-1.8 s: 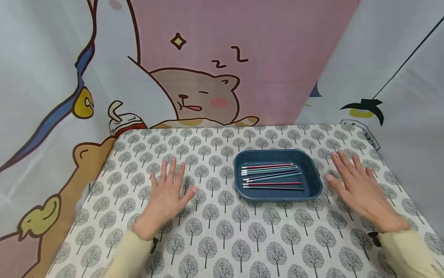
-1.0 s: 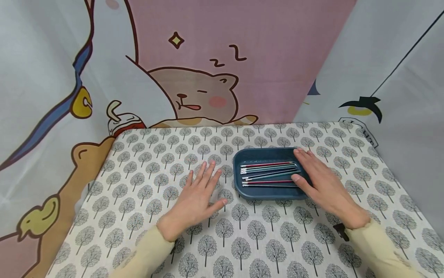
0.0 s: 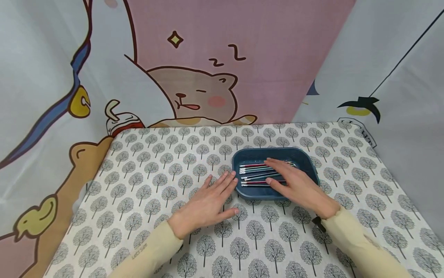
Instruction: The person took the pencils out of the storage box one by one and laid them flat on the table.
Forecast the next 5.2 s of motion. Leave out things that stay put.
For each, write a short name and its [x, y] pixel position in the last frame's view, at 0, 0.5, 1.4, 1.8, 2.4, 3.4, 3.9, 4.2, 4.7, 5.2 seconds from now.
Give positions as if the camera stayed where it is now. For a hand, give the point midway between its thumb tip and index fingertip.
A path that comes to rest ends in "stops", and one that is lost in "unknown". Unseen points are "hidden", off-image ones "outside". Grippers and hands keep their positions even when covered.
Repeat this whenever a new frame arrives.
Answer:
dark green pencil: [271, 187] [271, 187] [271, 186] [272, 187] [272, 186] [284, 172] [307, 172] [326, 170] [342, 170] [344, 171]
right hand: [271, 171] [262, 177] [257, 186] [257, 187] [258, 186] [272, 171] [298, 169] [318, 167] [334, 165] [336, 165]

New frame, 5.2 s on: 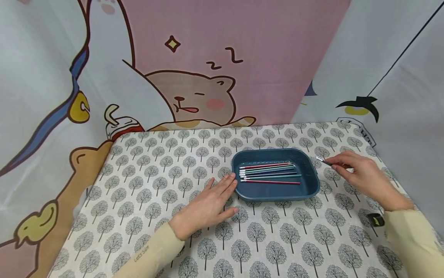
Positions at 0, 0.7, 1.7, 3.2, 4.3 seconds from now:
dark green pencil: [343, 171] [344, 177] [349, 186] stops
right hand: [336, 165] [333, 176] [333, 188] [329, 167] [270, 177]

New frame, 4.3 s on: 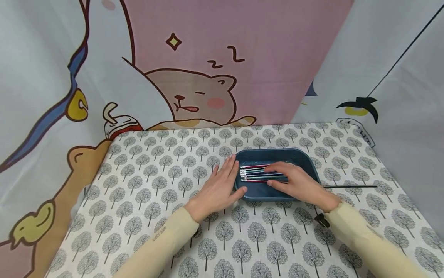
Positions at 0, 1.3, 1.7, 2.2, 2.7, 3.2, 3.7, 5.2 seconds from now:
red pencil: [271, 181] [272, 183] [273, 186] [273, 185] [275, 180] [279, 178] [285, 175] [329, 179]
right hand: [271, 177] [262, 185] [265, 187] [265, 186] [267, 182] [270, 178] [277, 175] [326, 180]

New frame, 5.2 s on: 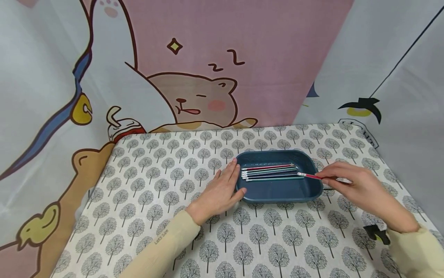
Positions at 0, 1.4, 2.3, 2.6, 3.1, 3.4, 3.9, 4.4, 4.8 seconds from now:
red pencil: [330, 181] [348, 179] stops
right hand: [327, 181] [345, 181] [333, 182] [334, 183] [339, 174] [338, 164] [315, 165] [285, 175] [274, 175]

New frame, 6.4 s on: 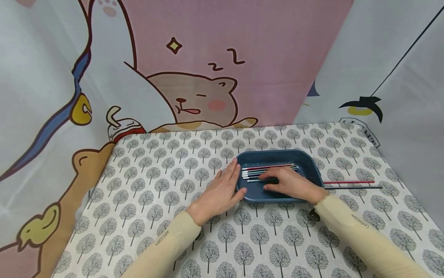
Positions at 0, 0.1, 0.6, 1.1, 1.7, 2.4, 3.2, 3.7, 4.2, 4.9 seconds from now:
teal pencil: [276, 179] [276, 179] [276, 182] [277, 183] [278, 183] [281, 175] [290, 172] [304, 171] [329, 179] [355, 187]
right hand: [266, 184] [266, 184] [268, 185] [270, 186] [270, 185] [272, 179] [283, 173] [298, 174] [324, 181] [352, 190]

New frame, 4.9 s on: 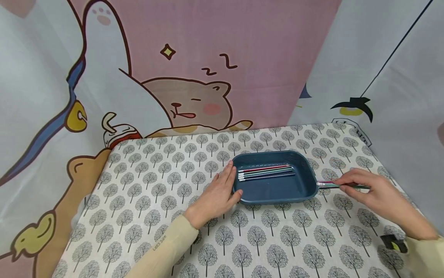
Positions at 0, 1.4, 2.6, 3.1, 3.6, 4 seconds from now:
teal pencil: [348, 185] [343, 193] stops
right hand: [345, 189] [341, 195] [340, 195] [339, 195] [341, 190] [338, 180]

